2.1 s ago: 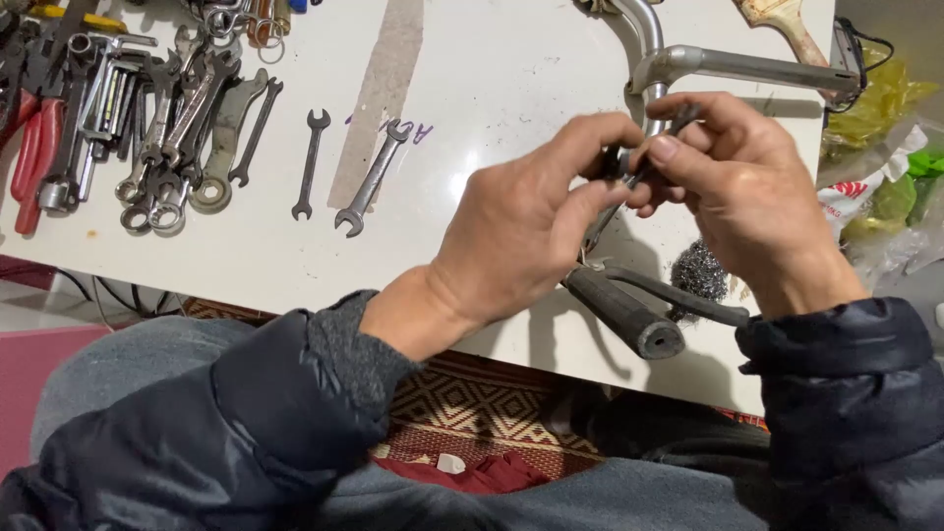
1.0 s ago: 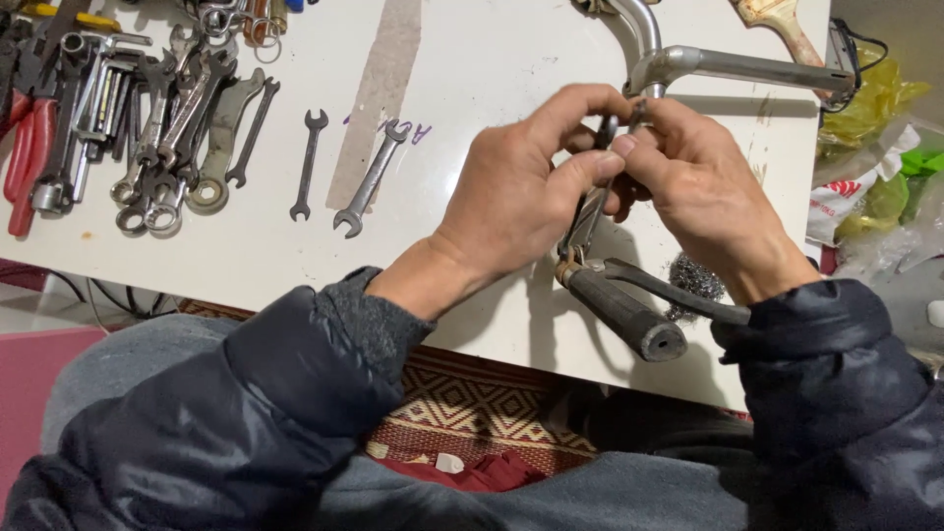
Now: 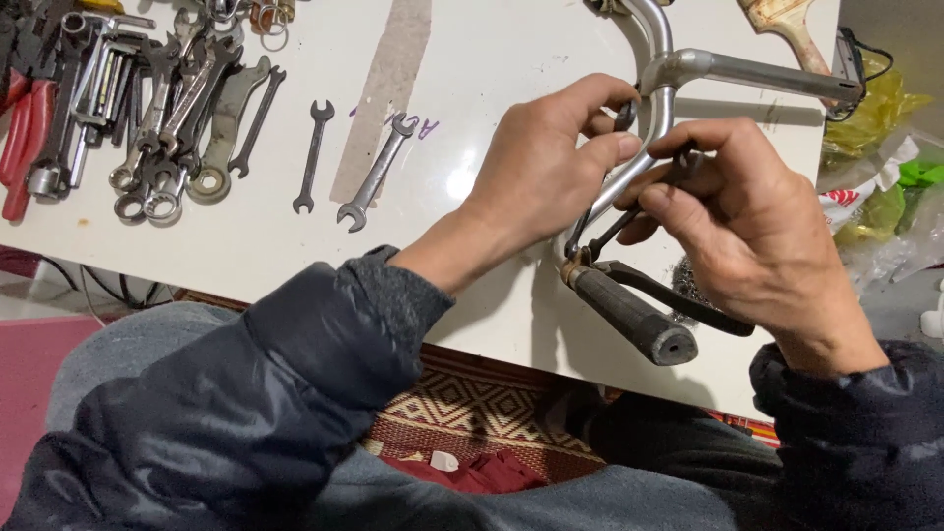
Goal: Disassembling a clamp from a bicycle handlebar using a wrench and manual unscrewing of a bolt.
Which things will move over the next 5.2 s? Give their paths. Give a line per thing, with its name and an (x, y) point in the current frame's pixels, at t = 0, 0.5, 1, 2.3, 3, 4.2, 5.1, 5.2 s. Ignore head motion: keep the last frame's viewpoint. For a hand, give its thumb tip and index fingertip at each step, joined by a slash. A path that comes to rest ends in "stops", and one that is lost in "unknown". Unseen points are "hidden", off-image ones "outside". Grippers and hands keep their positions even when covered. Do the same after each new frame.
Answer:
dark open-ended wrench: (597, 180) (596, 185) hidden (610, 239) (610, 257) (599, 184) (624, 262) (626, 268)
dark open-ended wrench: (640, 204) (641, 193) (613, 180) (657, 176) (618, 178) (678, 194) (627, 179) (627, 179)
left hand: (631, 137)/(642, 103) (613, 157)/(616, 115) (627, 290)/(658, 282) (622, 228)/(653, 193) (620, 247)/(652, 222) (628, 141)/(640, 116) (631, 248)/(678, 233) (607, 253)/(681, 246)
right hand: (645, 198)/(656, 150) (642, 178)/(649, 145) (615, 143)/(612, 145) (673, 143)/(669, 111) (618, 144)/(608, 133) (693, 175)/(709, 130) (634, 145)/(624, 131) (629, 145)/(623, 133)

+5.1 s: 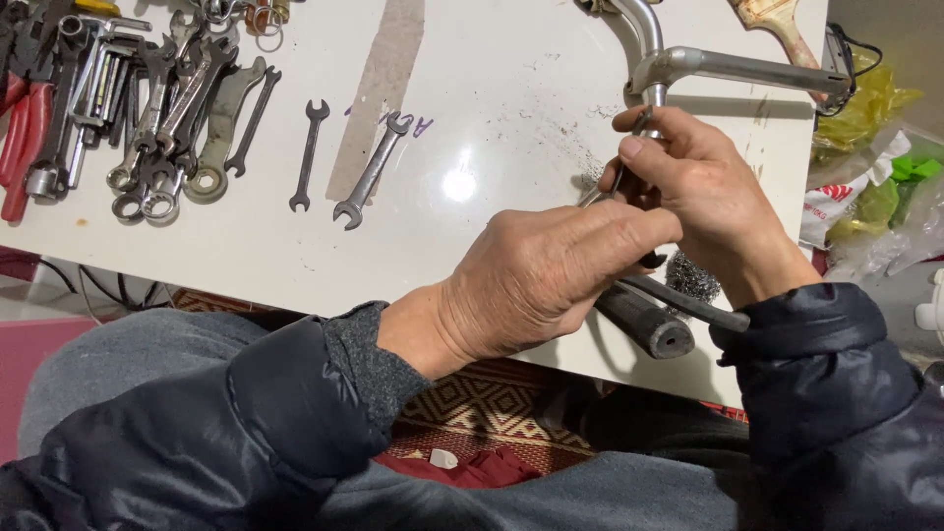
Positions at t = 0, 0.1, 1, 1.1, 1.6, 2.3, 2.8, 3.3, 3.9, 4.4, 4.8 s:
dark open-ended wrench: (617, 260) (620, 265) (594, 183) (588, 182) (574, 186) (588, 183) (580, 182) (591, 184) (582, 159) (562, 178) (562, 184)
dark open-ended wrench: (619, 177) (620, 177) (633, 180) (642, 189) (648, 242) (644, 239) (637, 267) (643, 242) (647, 247) (645, 255) (640, 251)
left hand: (624, 245)/(669, 230) (600, 251)/(673, 242) (629, 145)/(639, 111) (618, 135)/(622, 106) (591, 139)/(583, 126) (614, 130)/(621, 109) (607, 131)/(609, 115) (621, 137)/(632, 113) (599, 111)/(599, 86) (573, 129)/(568, 100) (572, 132)/(557, 107)
right hand: (626, 143)/(616, 129) (621, 143)/(614, 132) (643, 156)/(640, 122) (648, 172)/(653, 135) (644, 253)/(651, 213) (646, 251)/(654, 204) (656, 289)/(634, 260) (639, 256)/(635, 228) (647, 266)/(640, 238) (643, 270)/(630, 242) (639, 266)/(632, 239)

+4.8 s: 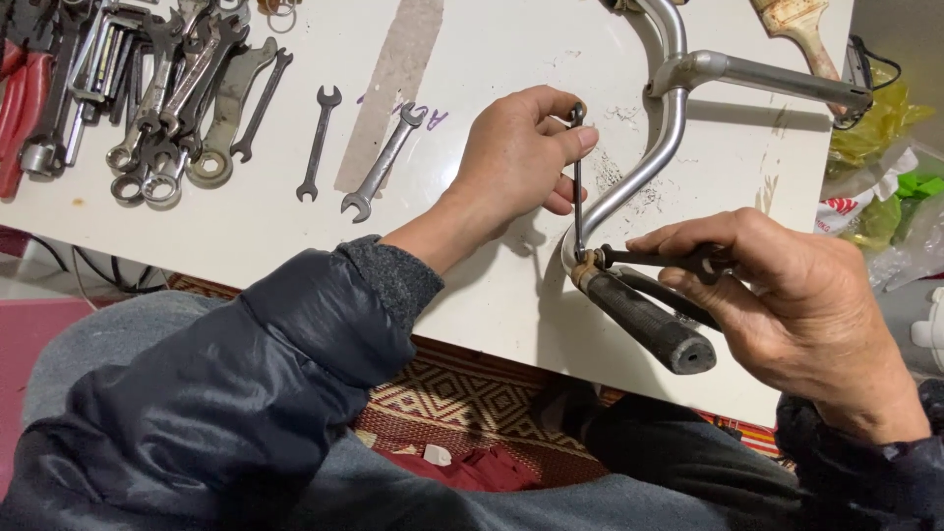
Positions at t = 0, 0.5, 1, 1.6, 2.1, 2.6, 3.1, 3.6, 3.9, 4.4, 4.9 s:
dark open-ended wrench: (578, 184) (593, 183) (605, 186) (599, 186) (614, 189) (612, 200) (610, 211) (608, 224) (594, 187) (580, 188) (582, 190)
dark open-ended wrench: (661, 260) (660, 256) (662, 261) (655, 249) (649, 228) (642, 184) (628, 186) (683, 167) (700, 204) (677, 255) (673, 274)
left hand: (593, 131)/(577, 104) (617, 131)/(611, 102) (634, 138)/(643, 105) (624, 151)/(624, 110) (641, 168)/(653, 107) (647, 286)/(691, 287) (620, 317)/(649, 316) (600, 212)/(645, 187) (614, 156)/(618, 112) (597, 147)/(586, 111) (600, 165)/(589, 116)
right hand: (659, 275)/(653, 246) (659, 274)/(652, 245) (651, 283)/(648, 250) (656, 271)/(651, 238) (650, 240)/(643, 208) (649, 158)/(645, 163) (632, 151)/(632, 156) (703, 140)/(698, 138) (720, 195)/(712, 173) (681, 263)/(677, 237) (675, 294)/(668, 264)

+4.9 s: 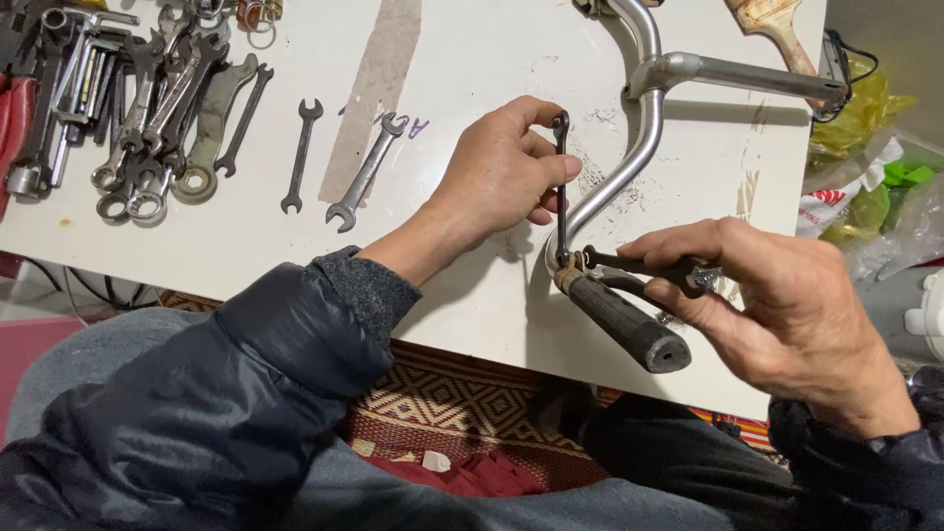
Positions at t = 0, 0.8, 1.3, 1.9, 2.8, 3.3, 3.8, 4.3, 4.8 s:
dark open-ended wrench: (562, 189) (570, 192) (600, 244) (586, 199) (615, 251) (606, 235) (608, 230) (586, 197) (594, 202)
dark open-ended wrench: (649, 267) (646, 261) (639, 187) (621, 199) (648, 181) (627, 195) (630, 200) (657, 228) (671, 194)
left hand: (577, 164)/(566, 117) (587, 183)/(574, 117) (603, 241)/(641, 191) (613, 163)/(621, 124) (634, 244)/(667, 199) (623, 238)/(645, 171) (638, 230)/(660, 180) (605, 155)/(603, 125) (614, 175)/(616, 131)
right hand: (652, 287)/(644, 258) (655, 283)/(639, 248) (644, 177)/(632, 178) (629, 186)/(612, 177) (652, 156)/(647, 167) (618, 163)/(629, 176) (623, 164)/(632, 188) (673, 237)/(652, 218) (683, 185)/(668, 164)

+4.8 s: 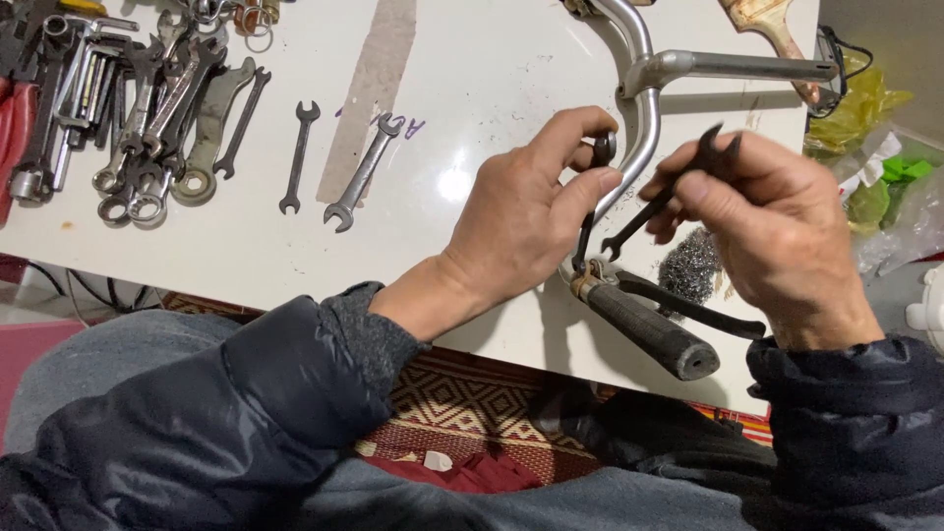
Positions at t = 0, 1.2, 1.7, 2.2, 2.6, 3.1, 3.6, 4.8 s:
dark open-ended wrench: (592, 202) (594, 201) (594, 199) (629, 251) (626, 241) (586, 199) (586, 193) (569, 202)
dark open-ended wrench: (668, 193) (656, 220) (689, 193) (650, 184) (646, 180) (654, 213) (633, 211) (644, 206)
left hand: (611, 175)/(612, 132) (622, 160)/(623, 130) (613, 159)/(619, 131) (645, 247)/(676, 196) (644, 234)/(677, 174) (606, 156)/(602, 124) (611, 149)/(619, 116) (575, 218)/(584, 173)
right hand: (679, 184)/(664, 163) (657, 224)/(647, 212) (703, 188)/(693, 167) (652, 167)/(645, 169) (644, 169)/(645, 178) (661, 209)/(646, 191) (636, 210)/(624, 187) (653, 208)/(640, 197)

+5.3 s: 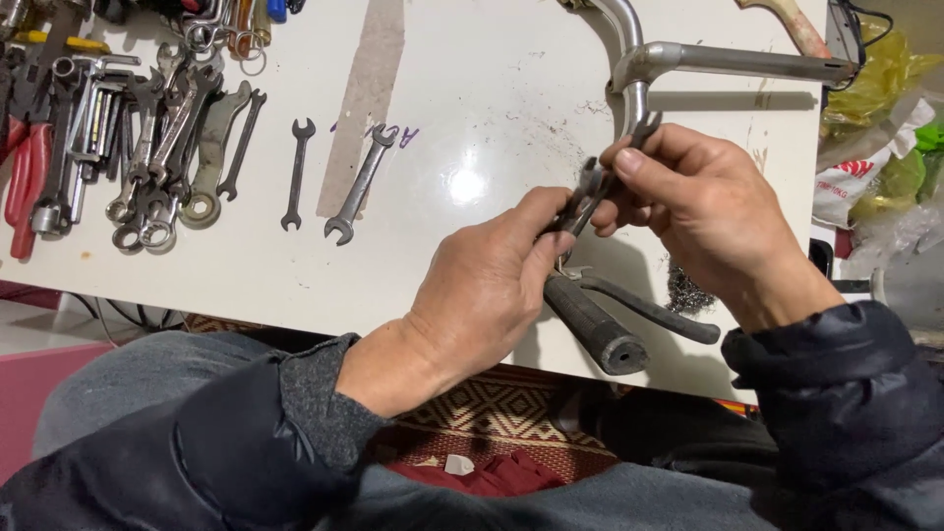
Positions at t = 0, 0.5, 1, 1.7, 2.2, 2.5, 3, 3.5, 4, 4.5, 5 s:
dark open-ended wrench: (574, 212) (573, 211) (577, 201) (566, 187) (578, 238) (578, 242) (575, 266) (588, 244) (562, 190) (554, 178) (568, 201)
dark open-ended wrench: (612, 180) (606, 187) (612, 192) (620, 182) (608, 178) (600, 175) (586, 188) (588, 178) (593, 180) (599, 175) (600, 189)
left hand: (566, 241)/(593, 204) (565, 235)/(574, 216) (568, 226)/(572, 214) (570, 210)/(570, 214) (566, 257)/(584, 222) (573, 261)/(593, 220) (570, 272)/(580, 253) (582, 251)/(592, 235) (572, 200)/(564, 227) (566, 186)/(564, 191) (572, 222)/(588, 213)
right hand: (620, 158)/(609, 165) (601, 175)/(592, 178) (609, 181)/(606, 174) (627, 168)/(611, 159) (606, 148)/(618, 177) (596, 150)/(593, 136) (581, 164)/(585, 120) (575, 162)/(577, 120) (584, 170)/(596, 104) (592, 165)/(616, 94) (600, 158)/(598, 143)

